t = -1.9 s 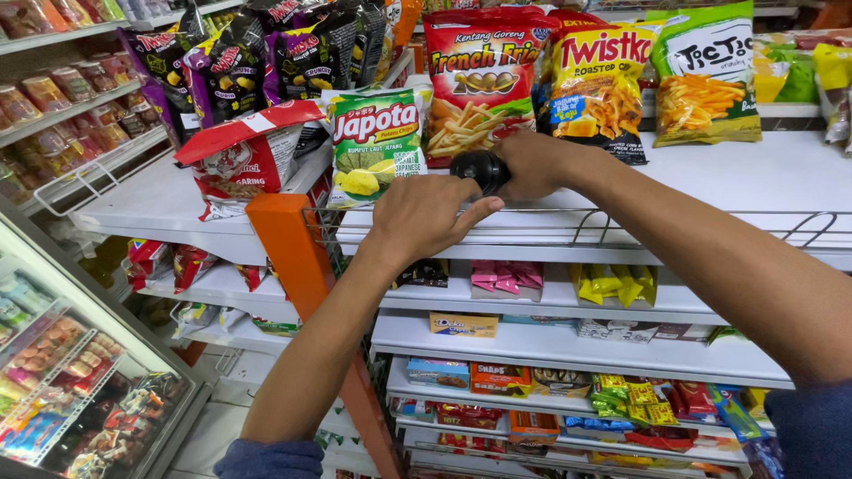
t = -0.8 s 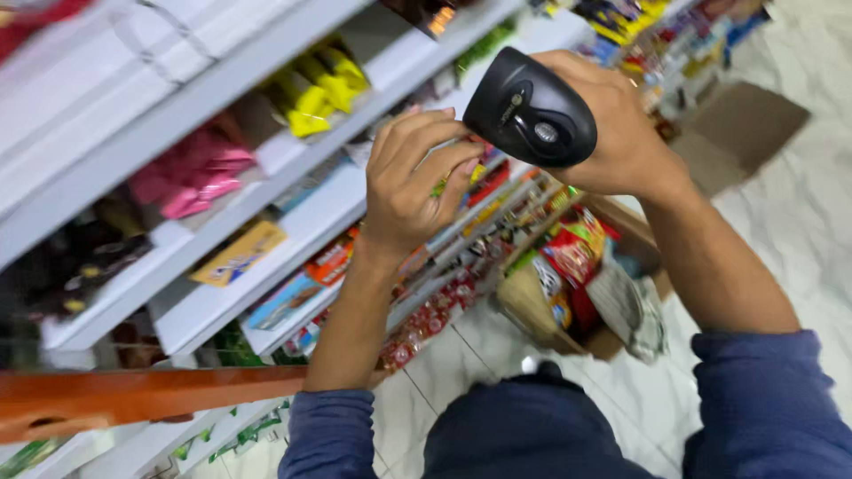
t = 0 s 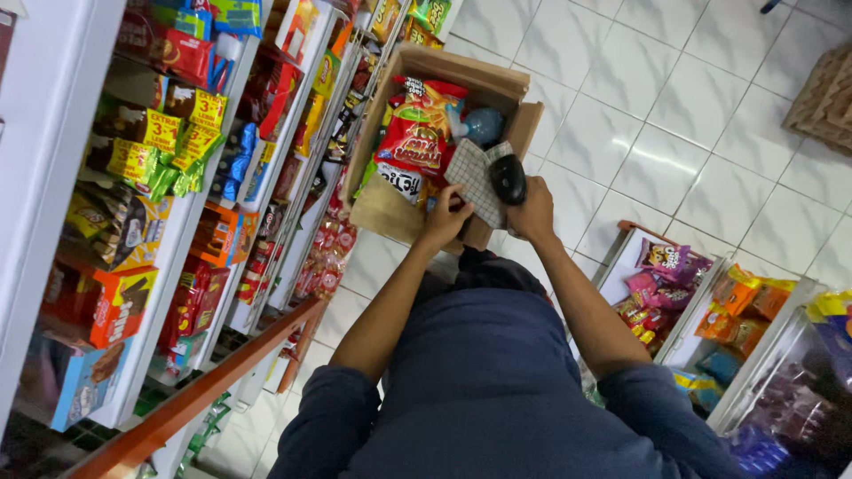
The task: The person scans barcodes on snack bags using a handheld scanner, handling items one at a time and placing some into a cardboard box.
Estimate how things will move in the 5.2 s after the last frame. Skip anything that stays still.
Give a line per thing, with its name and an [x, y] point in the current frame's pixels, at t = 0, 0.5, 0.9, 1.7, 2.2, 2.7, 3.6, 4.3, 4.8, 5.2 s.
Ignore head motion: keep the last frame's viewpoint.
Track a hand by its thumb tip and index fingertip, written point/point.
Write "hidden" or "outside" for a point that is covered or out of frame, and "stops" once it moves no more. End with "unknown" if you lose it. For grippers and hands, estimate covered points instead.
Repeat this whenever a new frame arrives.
black handheld barcode scanner: [507, 180] [510, 168] [521, 147] [502, 153] [510, 126] [507, 134] [528, 138] [459, 89] [482, 111] [537, 106]
green and white checked cloth: [475, 178] [467, 169] [474, 166] [432, 143] [423, 143] [453, 154] [480, 173] [430, 115] [452, 126] [495, 138]
red French Fries snack bag with white-outlined lettering: [421, 130] [421, 130] [421, 130] [421, 130] [421, 130] [421, 130] [420, 110] [416, 130] [422, 123] [407, 115]
left hand: [472, 205]/[461, 184] [469, 173]/[468, 165] [467, 166]/[468, 160] [449, 169]/[444, 153] [389, 141]/[412, 122] [439, 166]/[427, 139] [416, 123]/[376, 103] [438, 171]/[413, 140] [438, 165]/[419, 142] [387, 151]/[380, 129]
right hand: [505, 197]/[516, 186] [491, 187]/[495, 181] [495, 166]/[507, 162] [478, 183]/[473, 157] [483, 157]/[482, 111] [491, 163]/[493, 149] [500, 165]/[508, 144] [439, 116]/[450, 100] [457, 133]/[469, 117] [500, 130]/[508, 112]

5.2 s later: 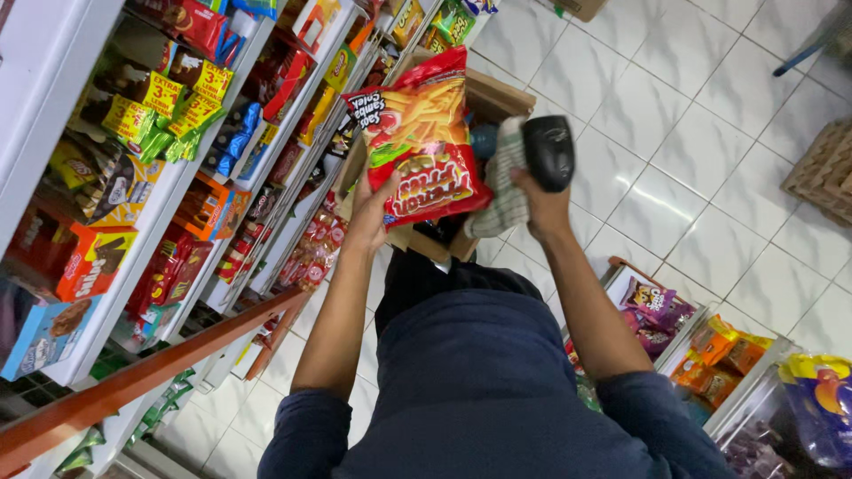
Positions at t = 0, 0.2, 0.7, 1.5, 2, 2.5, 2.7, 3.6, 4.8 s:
black handheld barcode scanner: [547, 152] [559, 140] [529, 160] [523, 167] [563, 156] [571, 106] [559, 94] [439, 220] [156, 93]
green and white checked cloth: [505, 180] [518, 157] [481, 168] [506, 152] [503, 134] stops
red French Fries snack bag with white-outlined lettering: [421, 141] [465, 153] [450, 137] [439, 104] [465, 137] [467, 136] [445, 146] [295, 212] outside
left hand: [397, 174]/[393, 151] [429, 180]/[446, 166] [423, 170]/[441, 159] [409, 139]/[433, 134] [449, 180]/[428, 147] [401, 155]/[377, 118] [443, 197]/[429, 150] [398, 219]/[340, 171] outside
right hand: [509, 169]/[519, 152] [522, 167]/[513, 147] [502, 195]/[507, 161] [518, 184]/[530, 168] [544, 166]/[542, 162] [538, 161]/[540, 115] [522, 148]/[533, 114] [432, 250]/[437, 243] [128, 140]/[65, 88]

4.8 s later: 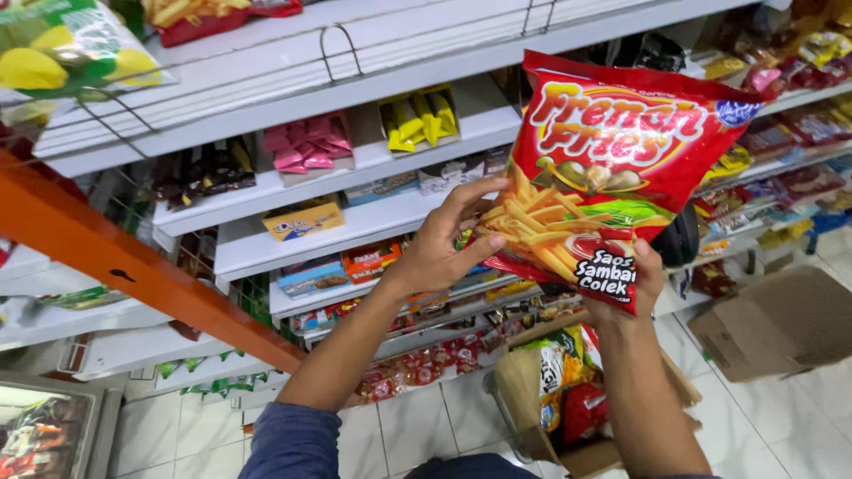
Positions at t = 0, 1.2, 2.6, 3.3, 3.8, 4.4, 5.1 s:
black handheld barcode scanner: [676, 237] outside [555, 144] [677, 410] [691, 409] [703, 412] [683, 357]
green and white checked cloth: [659, 410] [659, 410] [659, 410] [659, 410] [659, 410] [671, 392] [658, 346]
red French Fries snack bag with white-outlined lettering: [610, 173] outside hidden hidden hidden hidden hidden
red French Fries 2000 snack bag: [583, 410] [583, 410] [583, 410] [583, 410] [583, 410] [602, 371] [628, 337]
left hand: [503, 240]/[503, 187] outside [492, 153]/[495, 131] [604, 383]/[600, 384] [627, 407]/[630, 390] [620, 378]/[614, 373] [629, 346]/[628, 340]
right hand: [643, 240]/[610, 207] outside [536, 160]/[549, 124] [657, 413]/[683, 414] [673, 415]/[688, 415] [685, 417]/[702, 412] [659, 363]/[671, 354]

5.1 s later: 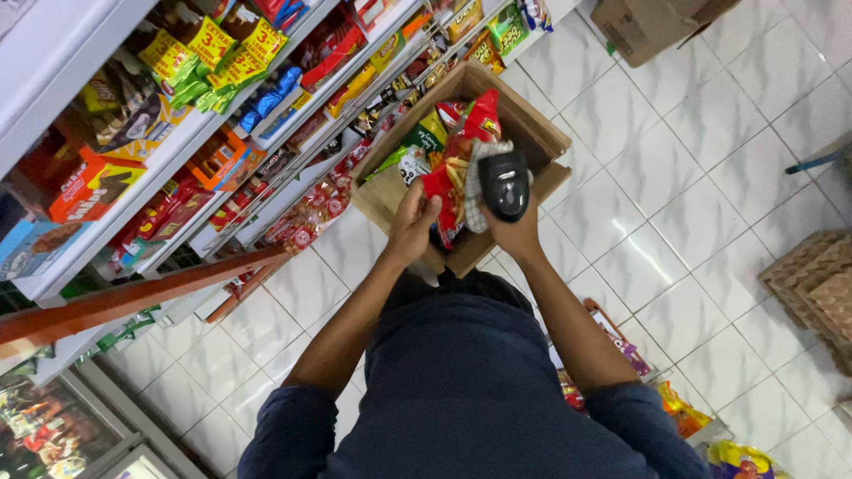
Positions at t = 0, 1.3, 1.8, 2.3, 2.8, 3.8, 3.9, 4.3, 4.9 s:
black handheld barcode scanner: [505, 185] [382, 154] [350, 183] [346, 183] [352, 192] [443, 143] [447, 147] [456, 163] [388, 154]
green and white checked cloth: [477, 180] [398, 115] [397, 137] [399, 133] [399, 139] [436, 176] [439, 179] [452, 192] [459, 149]
red French Fries 2000 snack bag: [459, 162] [307, 118] [328, 129] [337, 145] [327, 125] [378, 148] [375, 148] [366, 155] [384, 129]
left hand: [438, 198]/[443, 184] [239, 153]/[255, 127] [295, 161]/[286, 132] [299, 186]/[309, 161] [286, 162]/[293, 140] [350, 243]/[361, 184] [333, 192]/[301, 115] [330, 168]/[336, 141] [371, 185]/[362, 143]
right hand: [479, 202]/[491, 186] [350, 173]/[379, 157] [338, 198]/[351, 158] [338, 198]/[335, 163] [342, 208]/[346, 176] [397, 161]/[418, 137] [400, 165]/[425, 137] [418, 194]/[430, 163] [367, 175]/[385, 165]

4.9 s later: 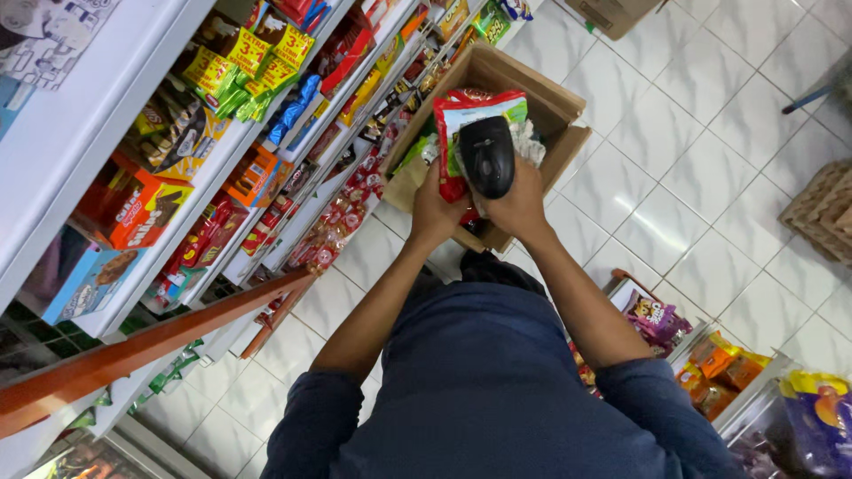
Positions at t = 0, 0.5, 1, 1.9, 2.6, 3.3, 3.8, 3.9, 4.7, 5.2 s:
black handheld barcode scanner: [487, 157] [569, 157] [554, 166] [577, 181] [493, 162] [401, 230] [377, 147] [336, 134] hidden hidden
green and white checked cloth: [524, 141] [508, 175] [516, 166] [562, 132] stops
red French Fries 2000 snack bag: [466, 136] [472, 169] [486, 174] [472, 152] [407, 165] [318, 151] [223, 127] [135, 114] hidden hidden
left hand: [473, 191]/[455, 153] [474, 193]/[456, 163] [479, 188]/[465, 164] [460, 173]/[446, 149] [367, 204]/[403, 187] [334, 196]/[330, 176] [282, 205]/[226, 168] [257, 207]/[191, 183] unknown
right hand: [471, 182]/[484, 169] [537, 179]/[545, 152] [543, 188]/[557, 161] [551, 193]/[555, 189] [456, 183]/[472, 166] [381, 253]/[390, 248] [321, 195]/[344, 135] [276, 189]/[295, 113] unknown

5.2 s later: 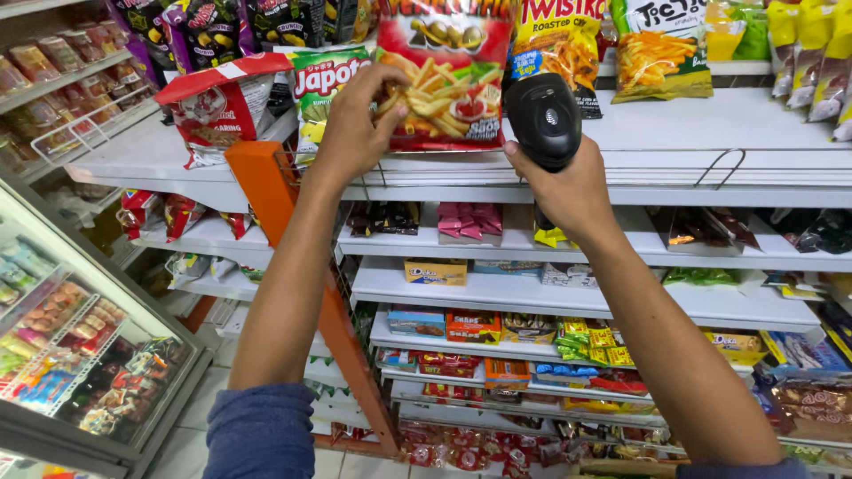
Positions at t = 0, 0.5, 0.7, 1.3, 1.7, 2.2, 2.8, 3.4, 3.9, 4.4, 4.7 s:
black handheld barcode scanner: [543, 121] [525, 128] [522, 127] [528, 134] [595, 167] outside outside outside outside outside outside
red French Fries 2000 snack bag: [443, 69] [447, 81] [443, 88] [450, 79] [447, 90] hidden hidden hidden hidden hidden hidden
left hand: [406, 108]/[402, 81] [409, 121]/[405, 105] [407, 121]/[394, 98] [467, 131]/[451, 115] [515, 177]/[514, 166] [668, 461]/[669, 466] outside outside outside outside outside
right hand: [505, 154]/[518, 158] [494, 164]/[512, 148] [494, 161]/[509, 140] [497, 163]/[516, 135] [551, 191]/[563, 159] outside/[699, 478] outside outside outside outside outside

